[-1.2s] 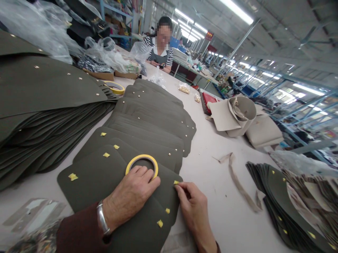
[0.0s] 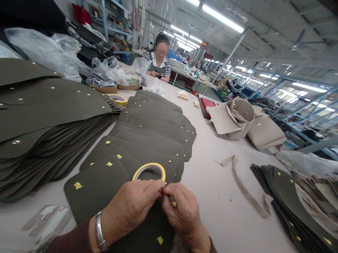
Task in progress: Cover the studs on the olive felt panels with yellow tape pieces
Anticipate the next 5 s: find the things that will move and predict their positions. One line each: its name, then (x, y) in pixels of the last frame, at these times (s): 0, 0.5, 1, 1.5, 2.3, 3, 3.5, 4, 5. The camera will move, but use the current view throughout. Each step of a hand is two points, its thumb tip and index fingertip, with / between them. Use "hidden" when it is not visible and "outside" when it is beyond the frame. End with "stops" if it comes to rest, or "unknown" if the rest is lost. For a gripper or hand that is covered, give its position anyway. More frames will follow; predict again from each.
yellow tape roll: (149, 176) (148, 168) (144, 164) (143, 164) (145, 163) (149, 167) (149, 165) stops
yellow tape piece: hidden (169, 176) (168, 180) (165, 178) hidden hidden (162, 192) stops
yellow tape piece: hidden hidden hidden hidden hidden (164, 178) (172, 171) (168, 170) (164, 180)
left hand: (157, 192)/(164, 189) (157, 184)/(160, 189) (151, 179)/(154, 182) (150, 178)/(152, 181) (153, 175)/(161, 173) (158, 179)/(160, 185) (157, 181)/(159, 184) (155, 181)/(158, 184) (157, 175)/(167, 167)
right hand: (169, 193)/(162, 196) (170, 176)/(169, 178) (169, 178)/(169, 183) (167, 180)/(166, 181) (167, 190)/(165, 195) (169, 181)/(164, 183) (172, 169)/(171, 173) (171, 169)/(174, 166) (169, 177)/(166, 176)

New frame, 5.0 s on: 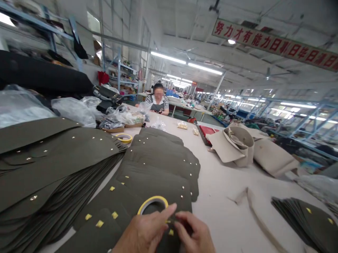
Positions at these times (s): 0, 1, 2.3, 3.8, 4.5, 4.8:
yellow tape roll: (153, 209) (165, 209) (158, 208) (166, 201) (160, 200) (159, 199)
yellow tape piece: hidden (183, 220) (182, 231) hidden (182, 252) (182, 252)
left hand: (163, 225)/(173, 212) (172, 228)/(175, 238) (170, 225)/(169, 232) (173, 214)/(174, 224) (169, 217)/(171, 221) (166, 216)/(170, 220)
right hand: (177, 226)/(173, 225) (184, 216)/(185, 223) (186, 232)/(182, 235) (181, 207)/(183, 216) (184, 210)/(182, 214) (186, 209)/(187, 214)

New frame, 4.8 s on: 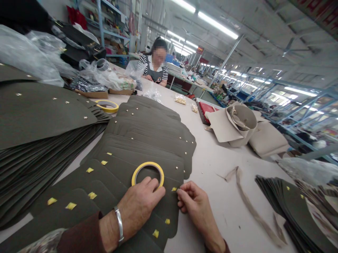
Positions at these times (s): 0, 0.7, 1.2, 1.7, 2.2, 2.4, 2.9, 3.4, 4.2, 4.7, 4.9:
yellow tape roll: (148, 177) (151, 179) (157, 185) (160, 182) (153, 179) (153, 179) (152, 179) (153, 175) (154, 179) (156, 175) (151, 173)
yellow tape piece: hidden hidden hidden (178, 204) (180, 189) (174, 203) (174, 203) hidden hidden (157, 234) (157, 234)
left hand: (155, 194)/(159, 198) (161, 196)/(171, 188) (168, 203)/(173, 190) (169, 198)/(169, 204) (163, 195)/(163, 200) (163, 196)/(162, 201) (162, 196)/(163, 200) (163, 193)/(169, 191) (162, 192)/(169, 196) (166, 191)/(168, 198) (159, 189)/(162, 193)
right hand: (177, 189)/(178, 192) (172, 202)/(171, 203) (175, 201)/(168, 204) (178, 189)/(177, 193) (179, 190)/(179, 193) (175, 202)/(174, 207) (178, 203)/(179, 207) (175, 202)/(173, 208) (176, 196)/(170, 200) (178, 182)/(178, 186) (178, 180)/(177, 184)

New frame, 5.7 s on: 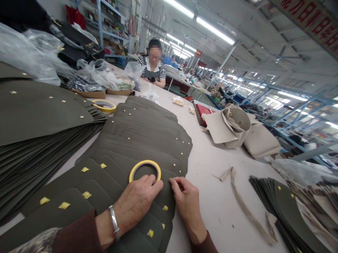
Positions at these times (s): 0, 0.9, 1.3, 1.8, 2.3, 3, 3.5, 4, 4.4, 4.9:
yellow tape roll: (145, 174) (154, 178) (156, 177) (153, 168) (153, 172) (152, 174) (154, 180) (154, 178) (155, 176) (155, 175)
yellow tape piece: (170, 180) hidden hidden (164, 216) (164, 216) (164, 216) hidden hidden hidden hidden
yellow tape piece: hidden hidden hidden (175, 177) (178, 190) (171, 199) (170, 206) (170, 214) stops
left hand: (153, 189)/(156, 192) (162, 193)/(171, 176) (163, 191)/(168, 191) (164, 184)/(163, 188) (158, 190)/(159, 194) (158, 192)/(158, 195) (155, 196)/(158, 203) unknown
right hand: (173, 181)/(170, 185) (174, 192)/(171, 187) (174, 195)/(168, 197) (178, 176)/(177, 177) (176, 188)/(179, 194) (174, 204)/(172, 204) (173, 208)/(170, 210) (173, 204)/(168, 204) (171, 195)/(164, 195) (172, 190)/(170, 194)

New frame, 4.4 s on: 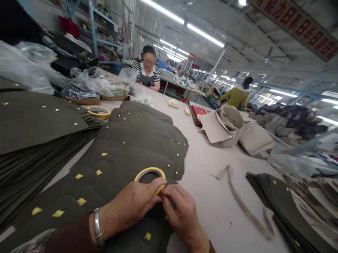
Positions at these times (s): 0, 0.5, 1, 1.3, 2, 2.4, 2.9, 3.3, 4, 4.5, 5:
yellow tape roll: (150, 179) (150, 177) (144, 175) (145, 175) (144, 169) (142, 171) (145, 175) (148, 176) (143, 175) stops
left hand: (155, 197)/(165, 186) (159, 194)/(159, 204) (153, 191)/(155, 195) (153, 192)/(155, 196) (154, 183)/(155, 186) (154, 183)/(153, 188) (155, 189)/(162, 175) (156, 192)/(162, 191) (152, 191)/(151, 195) (152, 190)/(153, 195) (154, 189)/(154, 194)
right hand: (166, 196)/(159, 197) (168, 192)/(166, 196) (171, 187)/(171, 190) (171, 186)/(170, 188) (173, 187)/(169, 190) (171, 185)/(168, 186) (168, 191)/(163, 184) (166, 194)/(160, 199) (167, 192)/(167, 197) (169, 191)/(170, 188) (167, 194)/(164, 198)

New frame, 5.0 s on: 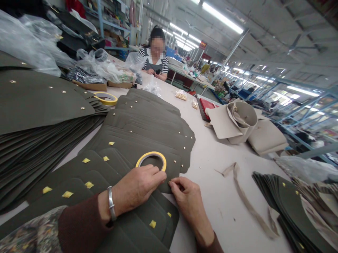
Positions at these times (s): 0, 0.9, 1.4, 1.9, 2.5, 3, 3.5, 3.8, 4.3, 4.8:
yellow tape roll: (151, 164) (154, 167) (152, 161) (149, 161) (149, 161) (152, 164) (152, 164) (150, 161) (150, 155) (149, 158)
yellow tape piece: hidden (172, 183) (174, 170) (171, 169) (169, 179) (167, 189) stops
yellow tape piece: hidden hidden hidden hidden hidden hidden hidden (165, 176) (172, 151) (168, 178)
left hand: (161, 180)/(161, 185) (164, 182)/(163, 190) (158, 179)/(160, 182) (157, 177)/(159, 181) (159, 176)/(160, 181) (159, 177)/(167, 164) (159, 179)/(163, 180) (160, 179)/(159, 186) (159, 170)/(159, 174) (155, 173)/(157, 177)
right hand: (172, 186)/(169, 189) (173, 185)/(169, 188) (177, 169)/(175, 173) (174, 168)/(176, 167) (172, 177)/(170, 182) (172, 178)/(172, 179) (170, 181)/(164, 185) (170, 177)/(167, 180) (174, 152)/(174, 153) (168, 177)/(169, 181)

